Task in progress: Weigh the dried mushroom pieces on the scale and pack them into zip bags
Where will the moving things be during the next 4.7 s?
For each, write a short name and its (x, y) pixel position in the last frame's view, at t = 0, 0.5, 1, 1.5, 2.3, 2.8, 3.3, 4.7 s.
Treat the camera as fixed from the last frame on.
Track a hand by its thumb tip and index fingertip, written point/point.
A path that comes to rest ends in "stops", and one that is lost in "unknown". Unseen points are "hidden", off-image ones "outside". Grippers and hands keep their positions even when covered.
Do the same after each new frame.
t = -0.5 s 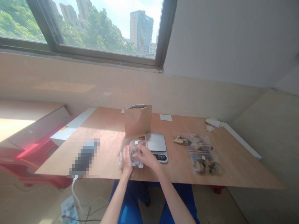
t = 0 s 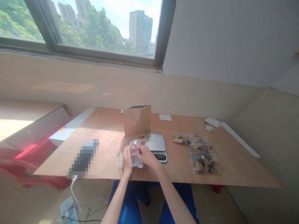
clear zip bag: (136, 153) (135, 152) (135, 151) (136, 151) (136, 151) (136, 151) (136, 151) (146, 151)
dried mushroom pieces: (136, 151) (141, 145) (146, 110) (136, 106) (134, 111) hidden hidden hidden
right hand: (133, 154)/(132, 152) (138, 145)/(136, 145) (145, 111)/(144, 112) (139, 106)/(134, 107) (139, 108)/(137, 111) (136, 112)/(134, 113) (146, 135)/(143, 137) (142, 148)/(142, 144)

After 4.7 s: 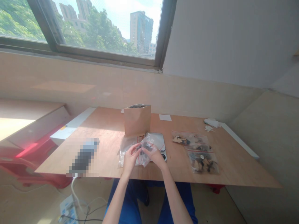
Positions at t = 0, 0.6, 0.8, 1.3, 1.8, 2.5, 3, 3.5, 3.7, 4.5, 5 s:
clear zip bag: (145, 150) (145, 151) (146, 151) (145, 151) (138, 148) (134, 151) (134, 151) (134, 151) (134, 151) (134, 150) (140, 149)
dark dried mushroom pieces: (146, 148) (143, 151) (144, 151) (146, 148) (151, 148) (148, 117) (138, 101) (137, 108) (137, 108) hidden hidden
left hand: (142, 148)/(141, 144) (138, 147)/(138, 143) (140, 149)/(139, 143) (140, 149)/(138, 144) (132, 146)/(131, 146) (124, 153)/(124, 152) (124, 153)/(125, 152) (124, 154)/(125, 152) (124, 153)/(125, 152) (124, 153)/(125, 152) (129, 153)/(130, 153)
right hand: (142, 147)/(142, 144) (143, 146)/(143, 144) (144, 146)/(143, 144) (141, 148)/(141, 144) (145, 146)/(144, 145) (148, 115)/(147, 112) (139, 98)/(134, 97) (136, 107)/(132, 108) (135, 108)/(134, 109) (147, 127)/(144, 126) (153, 137)/(152, 140)

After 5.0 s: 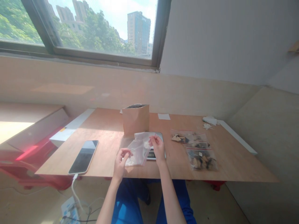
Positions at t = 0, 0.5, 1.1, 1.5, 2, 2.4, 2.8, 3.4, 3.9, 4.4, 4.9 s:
clear zip bag: (139, 148) (136, 148) (132, 147) (132, 149) stops
clear zip bag: (178, 137) (178, 137) (178, 137) (178, 137) (179, 134) (165, 134) (145, 148) (144, 147) (152, 145) (143, 146) (144, 147)
left hand: (128, 153)/(129, 152) (131, 143)/(132, 145) (122, 138)/(123, 141) (129, 141)/(123, 136) (136, 149)/(135, 144) (151, 142)/(150, 136) (146, 141)/(143, 146) (146, 142)/(144, 148) (140, 143)/(137, 151) (137, 145)/(145, 142) (134, 144)/(138, 141)
right hand: (151, 136)/(150, 139) (142, 144)/(141, 145) (140, 155)/(138, 159) (175, 142)/(174, 135) (175, 134)/(177, 131) (178, 131)/(171, 130) (155, 141)/(155, 140) (146, 145)/(146, 150) (165, 140)/(164, 144) (155, 140)/(153, 145) (144, 146)/(142, 140)

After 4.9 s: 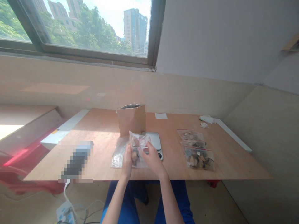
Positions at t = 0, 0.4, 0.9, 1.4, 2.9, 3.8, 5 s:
clear zip bag: (139, 149) (137, 149) (133, 150) (129, 149) (130, 149) (130, 149) (130, 152)
tan and black mushroom pieces: hidden (142, 147) (140, 144) (143, 137) (126, 104) hidden hidden
left hand: (129, 146)/(134, 142) (133, 146)/(136, 144) (125, 144)/(130, 145) (125, 144)/(129, 146) (126, 145)/(130, 147) (121, 147)/(125, 144) (124, 146)/(127, 147)
right hand: (140, 148)/(138, 142) (135, 147)/(134, 139) (138, 143)/(137, 140) (144, 135)/(144, 132) (127, 106)/(126, 106) (132, 150)/(130, 152) (130, 159)/(129, 159)

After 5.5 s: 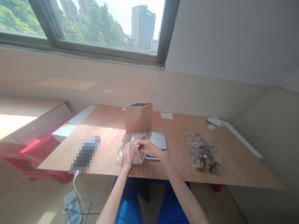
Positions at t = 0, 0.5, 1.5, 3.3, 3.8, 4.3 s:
tan and black mushroom pieces: (141, 146) (148, 127) (138, 106) hidden hidden hidden
right hand: (139, 150)/(136, 151) (145, 130)/(145, 127) (138, 106)/(135, 107) unknown

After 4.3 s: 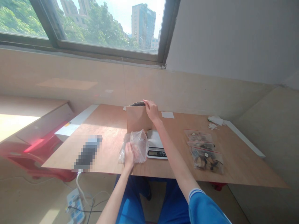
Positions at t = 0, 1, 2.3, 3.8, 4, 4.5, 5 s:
clear zip bag: (137, 146) (144, 151) (134, 147) stops
zip bag of dried mushrooms: (208, 161) (208, 161) (209, 162) (153, 146) (149, 144) (151, 147) (156, 149)
left hand: (129, 142)/(132, 146) (134, 145)/(135, 148) (132, 141)/(130, 136) (155, 141)/(152, 146) (152, 139)/(151, 146) (153, 142)/(151, 149) (150, 145)/(147, 151)
right hand: (146, 103)/(142, 101) (155, 140)/(153, 141) (198, 159)/(204, 154) (162, 142)/(161, 141) (153, 145)/(151, 145) (154, 145)/(152, 151) (165, 145)/(169, 152)

